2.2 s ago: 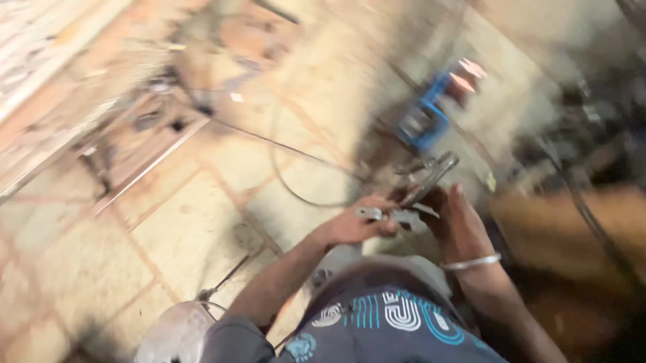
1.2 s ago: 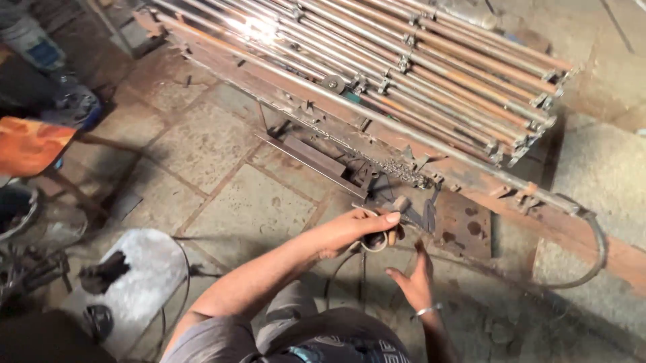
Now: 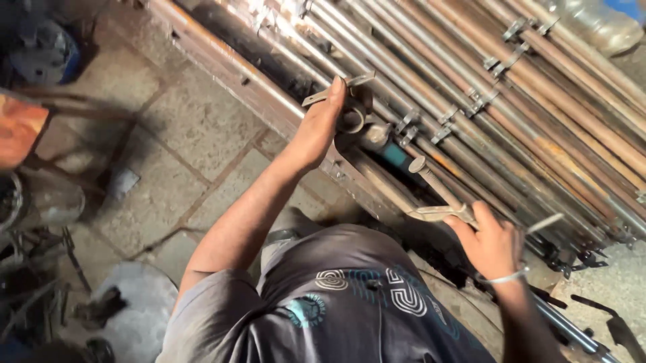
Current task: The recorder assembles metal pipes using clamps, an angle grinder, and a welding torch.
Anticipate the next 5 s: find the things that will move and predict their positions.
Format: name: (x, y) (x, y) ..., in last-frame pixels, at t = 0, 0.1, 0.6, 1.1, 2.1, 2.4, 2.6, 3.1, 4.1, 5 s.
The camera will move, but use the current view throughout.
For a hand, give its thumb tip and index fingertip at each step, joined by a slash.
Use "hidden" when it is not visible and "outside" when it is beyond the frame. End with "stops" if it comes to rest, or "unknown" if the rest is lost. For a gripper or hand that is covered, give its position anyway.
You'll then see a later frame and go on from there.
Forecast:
metal C-clamp: (429, 197) (421, 187) (383, 158) (395, 178) (404, 162) (403, 163) (412, 162) (408, 167) (411, 170) (430, 152)
metal ring pipe bracket with flanges: (347, 103) (348, 99) (345, 105) (350, 112) (372, 118) (369, 120) (367, 120) (370, 121) (354, 114) (340, 97)
left hand: (334, 90)/(355, 93) (344, 75)/(362, 93) (350, 99)/(341, 130) (351, 114)/(360, 127) (379, 126)/(360, 121) (376, 129)/(366, 126) (372, 128)/(367, 129) (377, 131)/(372, 126) (362, 128)/(349, 126) (347, 99)/(339, 105)
right hand: (448, 217)/(472, 218) (446, 209)/(472, 210) (411, 185)/(438, 184) (426, 216)/(456, 201) (420, 178)/(437, 178) (420, 182)/(436, 180) (442, 192)/(458, 180) (463, 193)/(461, 191) (484, 215)/(466, 190) outside

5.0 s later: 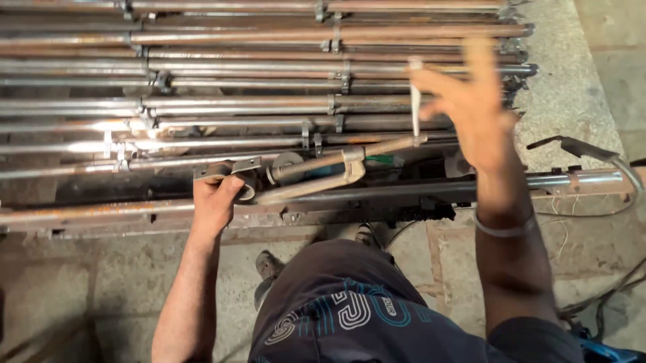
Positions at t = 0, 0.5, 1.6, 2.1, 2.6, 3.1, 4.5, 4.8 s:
metal C-clamp: (335, 169) (328, 162) (313, 160) (315, 166) (303, 168) (307, 170) (306, 171) (329, 180)
metal ring pipe bracket with flanges: (234, 177) (230, 170) (214, 178) (212, 182) (210, 183) (215, 186) (204, 179) (227, 184)
left hand: (241, 176)/(240, 183) (236, 173)/(237, 177) (209, 176)/(221, 180) (206, 184)/(219, 170) (203, 185)/(221, 173) (208, 188)/(225, 176) (195, 186)/(220, 164) (226, 186)/(235, 185)
right hand: (515, 119)/(477, 39) (479, 93)/(426, 37) (426, 99)/(390, 66) (454, 105)/(392, 75) (458, 112)/(392, 62) (459, 150)/(382, 105) (423, 216)/(400, 173) (448, 120)/(439, 116)

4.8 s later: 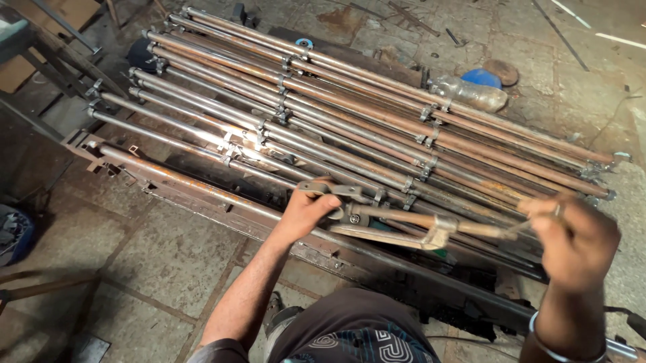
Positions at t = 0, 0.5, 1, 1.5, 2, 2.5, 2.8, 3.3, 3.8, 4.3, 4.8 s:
metal C-clamp: (416, 228) (402, 195) (410, 210) (401, 236) (405, 232) (415, 240) (411, 244) (409, 249) (413, 239) (430, 253) (431, 254)
metal ring pipe bracket with flanges: (332, 196) (321, 181) (335, 187) (355, 209) (360, 205) (370, 215) (367, 218) (369, 220) (367, 212) (391, 218) (388, 215)
left hand: (335, 196)/(334, 200) (323, 180)/(319, 189) (334, 181)/(337, 197) (361, 205)/(355, 217) (365, 203)/(355, 214) (375, 214)/(370, 226) (370, 212)/(369, 227) (372, 212)/(371, 228) (369, 204)/(366, 220) (397, 211)/(387, 227) (393, 211)/(388, 225)
right hand: (541, 220)/(531, 215) (496, 243)/(500, 209) (472, 248)/(477, 224) (453, 255)/(452, 247) (455, 252)/(455, 247) (462, 260)/(462, 256) (467, 253)/(465, 254) (455, 261)/(448, 255) (454, 254)/(454, 252) (474, 283)/(470, 285) (469, 297)/(472, 284)

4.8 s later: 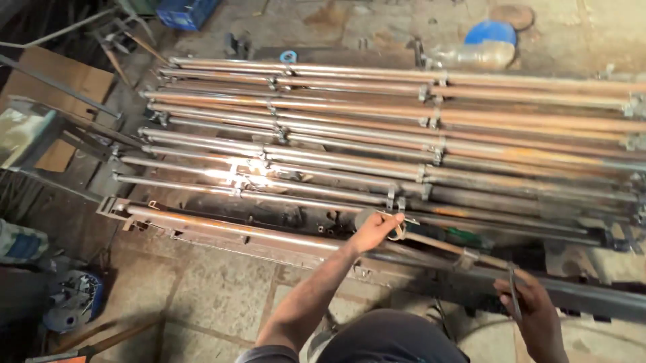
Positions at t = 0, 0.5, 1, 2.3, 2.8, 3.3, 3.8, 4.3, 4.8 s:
metal C-clamp: (452, 254) (449, 261) (448, 265) (442, 265) (439, 263) (441, 264) (437, 263) (436, 258) (436, 255)
left hand: (400, 218)/(400, 232) (403, 225)/(399, 241) (405, 231)/(397, 241) (400, 243)/(397, 241) (395, 241)/(394, 237) (394, 240)/(397, 233) (390, 245)/(392, 234) (393, 241)/(393, 230) (391, 233)/(389, 232)
right hand: (505, 293)/(506, 278) (518, 262)/(518, 257) (515, 258)/(518, 252) (500, 266)/(498, 256) (490, 289)/(500, 256) (486, 294)/(503, 262) (487, 294)/(497, 266) (482, 292)/(495, 261) (483, 290)/(495, 260)

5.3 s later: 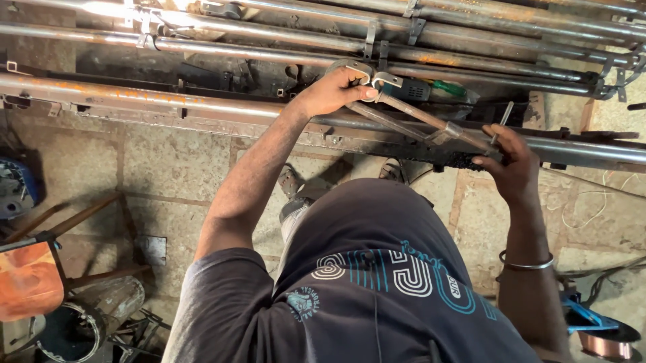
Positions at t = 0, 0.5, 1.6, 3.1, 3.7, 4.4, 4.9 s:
metal ring pipe bracket with flanges: (372, 81) (373, 83) (372, 85) (362, 78) (365, 69) (370, 73) (374, 79)
left hand: (374, 93)/(366, 97) (376, 95)/(372, 95) (378, 100)/(371, 98) (372, 84)/(360, 88) (372, 70)/(359, 76) (375, 77)/(361, 82) (377, 83)/(367, 82)
right hand: (470, 161)/(490, 128) (472, 157)/(487, 132) (504, 133)/(483, 150) (488, 174)/(504, 140) (458, 174)/(480, 155) (525, 121)/(502, 135) (528, 96)/(507, 124)

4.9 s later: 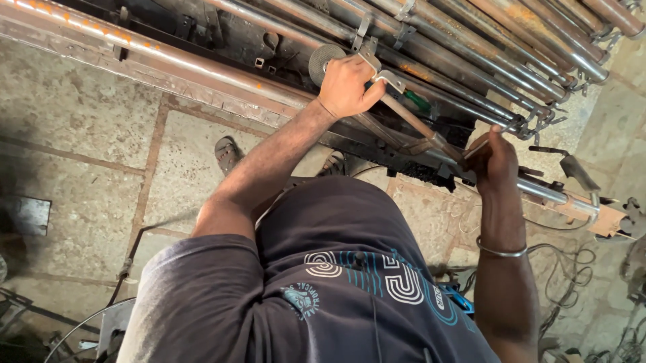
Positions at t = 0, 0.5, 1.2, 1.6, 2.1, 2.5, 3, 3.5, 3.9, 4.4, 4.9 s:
metal C-clamp: (414, 129) (410, 131) (410, 132) (409, 134) (416, 184) (412, 191) (414, 202) (408, 185) (406, 179) (408, 180) (407, 186)
metal ring pipe bracket with flanges: (380, 75) (379, 76) (384, 69) (388, 67) (377, 116) (371, 127) (384, 140) (363, 130) (354, 123) (359, 116) (352, 123)
left hand: (383, 80)/(371, 76) (379, 81)/(369, 79) (392, 60)/(389, 66) (402, 92)/(382, 63) (392, 140)/(361, 120) (379, 141)/(355, 132) (391, 152)/(371, 138) (370, 130)/(362, 136) (359, 116)/(356, 129) (365, 108)/(358, 127) (358, 114)/(342, 133)
right hand: (500, 126)/(478, 146) (478, 157)/(488, 136) (445, 183)/(467, 152) (450, 174)/(464, 154) (467, 216)/(468, 188) (461, 230)/(450, 203) (474, 226)/(438, 243) (459, 239)/(463, 221) (455, 247)/(461, 226) (440, 252)/(462, 219) (469, 246)/(467, 215)

